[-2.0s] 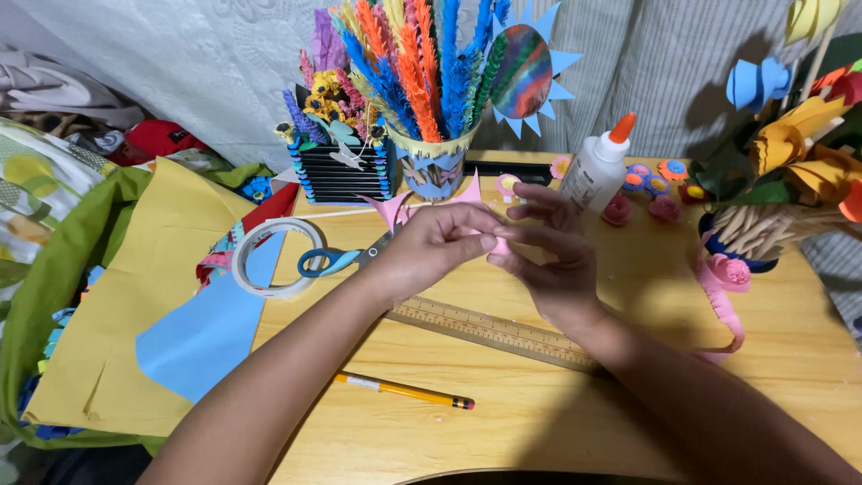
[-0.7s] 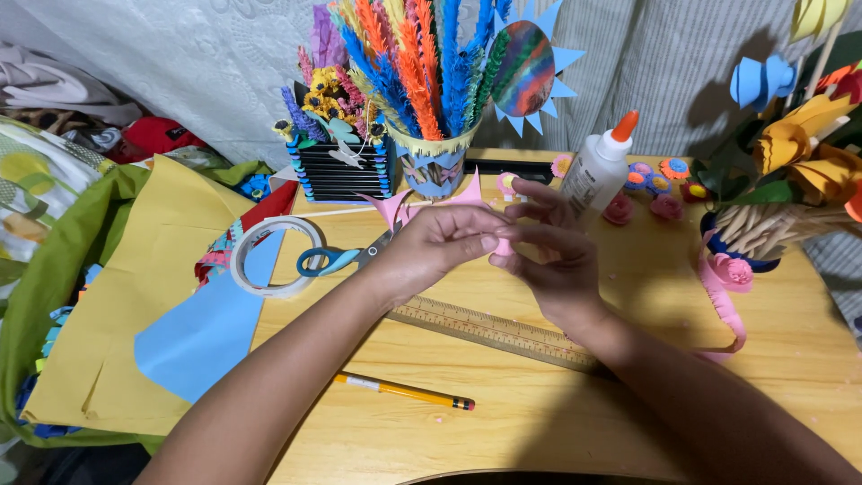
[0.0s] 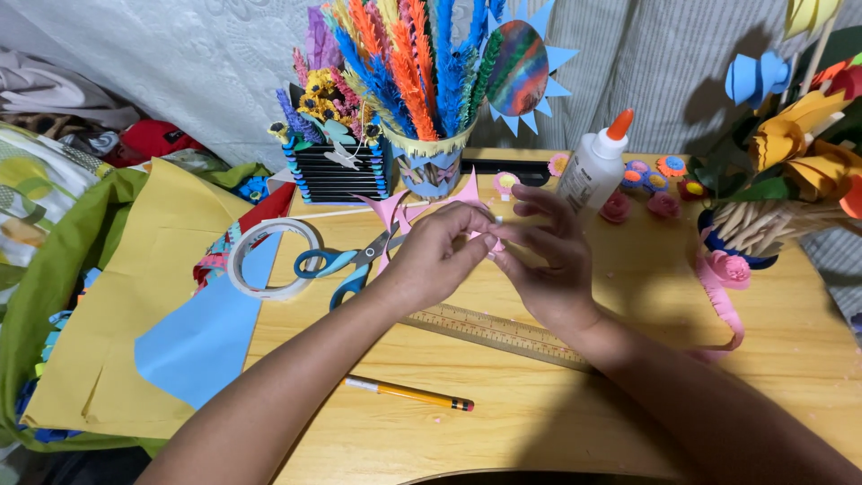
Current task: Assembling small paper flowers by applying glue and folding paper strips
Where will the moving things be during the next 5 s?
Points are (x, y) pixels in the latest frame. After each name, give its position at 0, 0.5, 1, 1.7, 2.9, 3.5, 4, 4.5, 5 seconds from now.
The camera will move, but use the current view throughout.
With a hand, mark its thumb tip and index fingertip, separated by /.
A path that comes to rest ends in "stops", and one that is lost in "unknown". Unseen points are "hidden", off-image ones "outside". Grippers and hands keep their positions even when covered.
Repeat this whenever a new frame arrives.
left hand: (493, 240)/(494, 238) (483, 239)/(482, 237) (494, 231)/(513, 227) (494, 234)/(495, 230) (484, 239)/(489, 234) (495, 232)/(487, 232) (500, 240)/(491, 242) (497, 238)/(485, 245) (533, 244)/(536, 239)
right hand: (486, 239)/(493, 229) (484, 244)/(493, 229) (488, 250)/(499, 227) (485, 240)/(497, 224) (483, 251)/(489, 229) (500, 241)/(505, 210) (505, 233)/(497, 223) (500, 232)/(497, 224) (493, 237)/(495, 219)

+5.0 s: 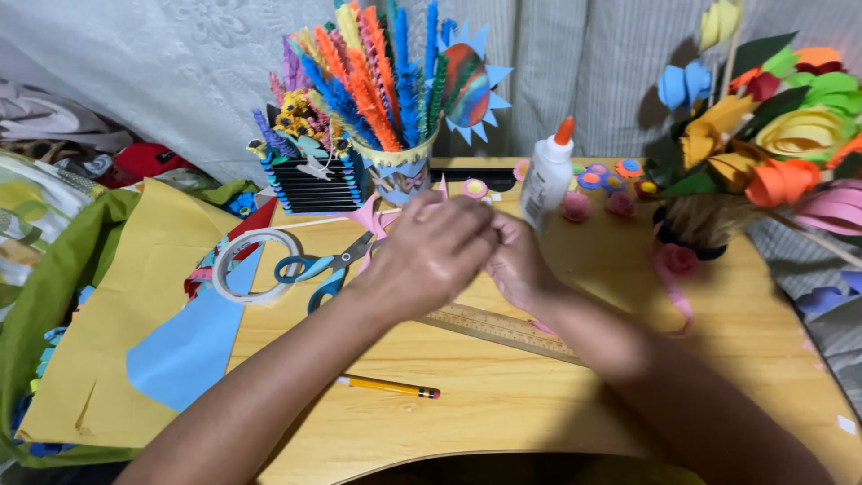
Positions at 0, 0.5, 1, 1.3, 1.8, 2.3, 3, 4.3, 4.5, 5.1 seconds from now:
white glue bottle with orange cap: (547, 178) (538, 160) (537, 176) (383, 166) (377, 182) (377, 184) (383, 191) stops
left hand: (489, 243)/(492, 239) (519, 179)/(556, 166) (512, 215)/(511, 172) (419, 204)/(401, 173) (408, 208)/(395, 187) (410, 213)/(398, 190) (415, 220)/(405, 192) (420, 221)/(412, 195) stops

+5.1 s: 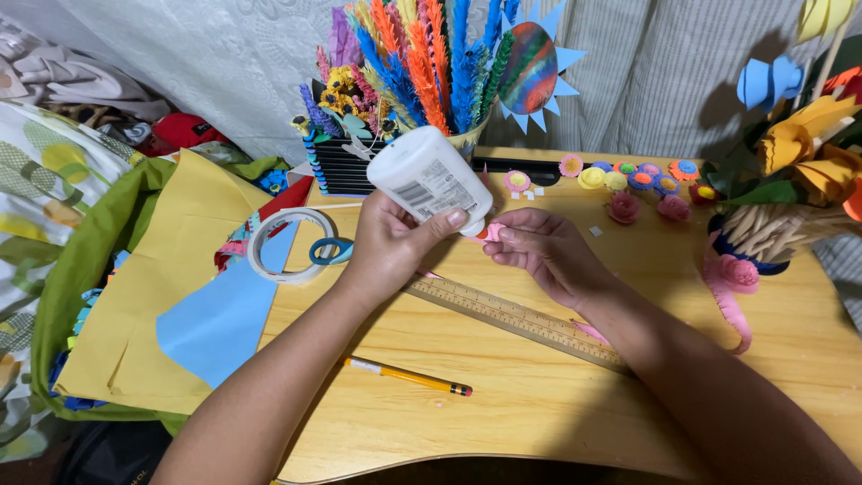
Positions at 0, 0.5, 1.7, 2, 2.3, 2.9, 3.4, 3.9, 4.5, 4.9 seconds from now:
white glue bottle with orange cap: (430, 181) (448, 183) (595, 167) (593, 192) stops
left hand: (464, 216)/(455, 185) (463, 218)/(446, 176) (639, 179)/(641, 187) (569, 185)/(564, 190) (464, 227)/(475, 225) (481, 245)/(482, 237) (486, 246)/(487, 239) (484, 247)/(485, 240) stops

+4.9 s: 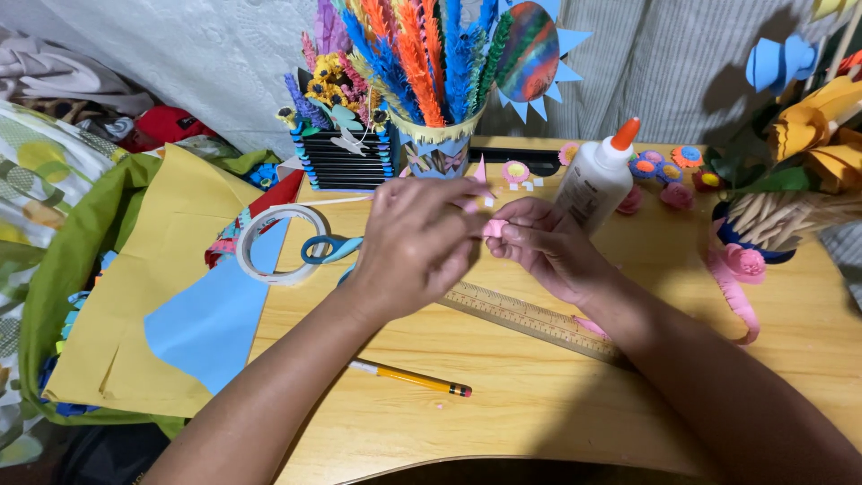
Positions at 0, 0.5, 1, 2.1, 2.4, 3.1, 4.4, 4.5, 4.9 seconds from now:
left hand: (477, 239)/(484, 231) (484, 244)/(481, 204) (483, 239)/(479, 195) (487, 239)/(477, 189) (487, 239)/(477, 187) (487, 239)/(480, 185) (477, 235)/(485, 191) (477, 236)/(486, 205) (470, 242)/(482, 240)

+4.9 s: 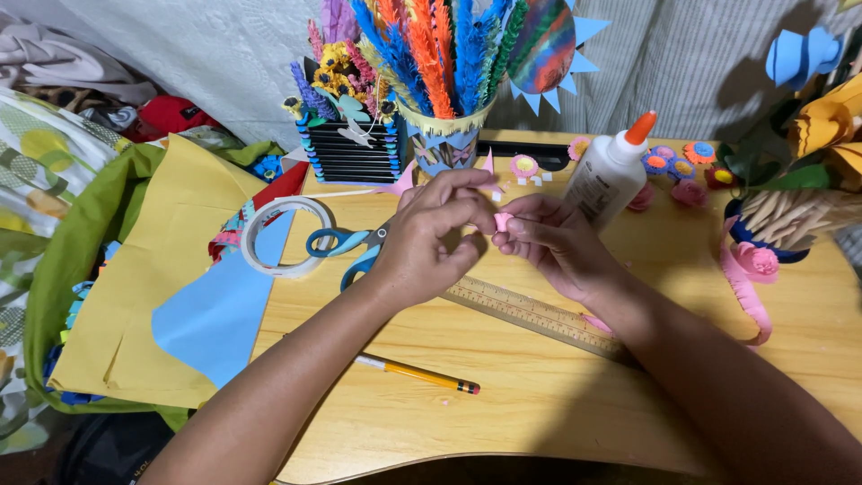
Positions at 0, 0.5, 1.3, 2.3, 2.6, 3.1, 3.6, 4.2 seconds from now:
left hand: (478, 238)/(491, 236) (480, 239)/(491, 228) (492, 244)/(487, 214) (484, 238)/(486, 193) (483, 239)/(487, 187) (488, 237)/(488, 187) (493, 241)/(489, 188) (480, 240)/(497, 221)
right hand: (510, 224)/(503, 210) (508, 225)/(501, 211) (507, 229)/(499, 216) (497, 238)/(495, 219) (495, 240)/(495, 219) (498, 237)/(496, 219) (496, 241)/(496, 221) (506, 223)/(502, 208)

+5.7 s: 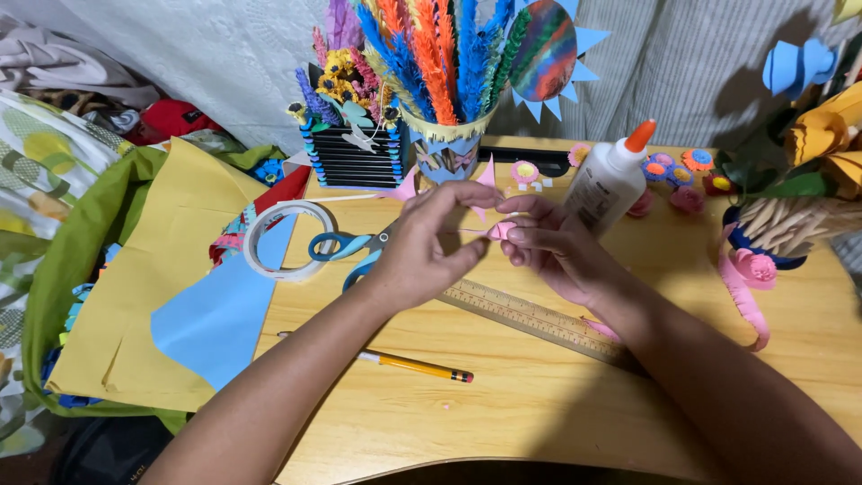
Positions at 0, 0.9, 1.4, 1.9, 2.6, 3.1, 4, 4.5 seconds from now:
left hand: (487, 245)/(497, 192) (497, 246)/(506, 192) (500, 247)/(501, 194) (501, 252)/(502, 203) (474, 227)/(480, 200) (493, 248)/(483, 197) (485, 241)/(490, 202) (487, 243)/(485, 194)
right hand: (509, 236)/(500, 210) (497, 245)/(489, 190) (506, 243)/(492, 195) (506, 243)/(498, 182) (495, 247)/(526, 175) (492, 250)/(514, 181) (490, 247)/(491, 232) (491, 248)/(490, 235)

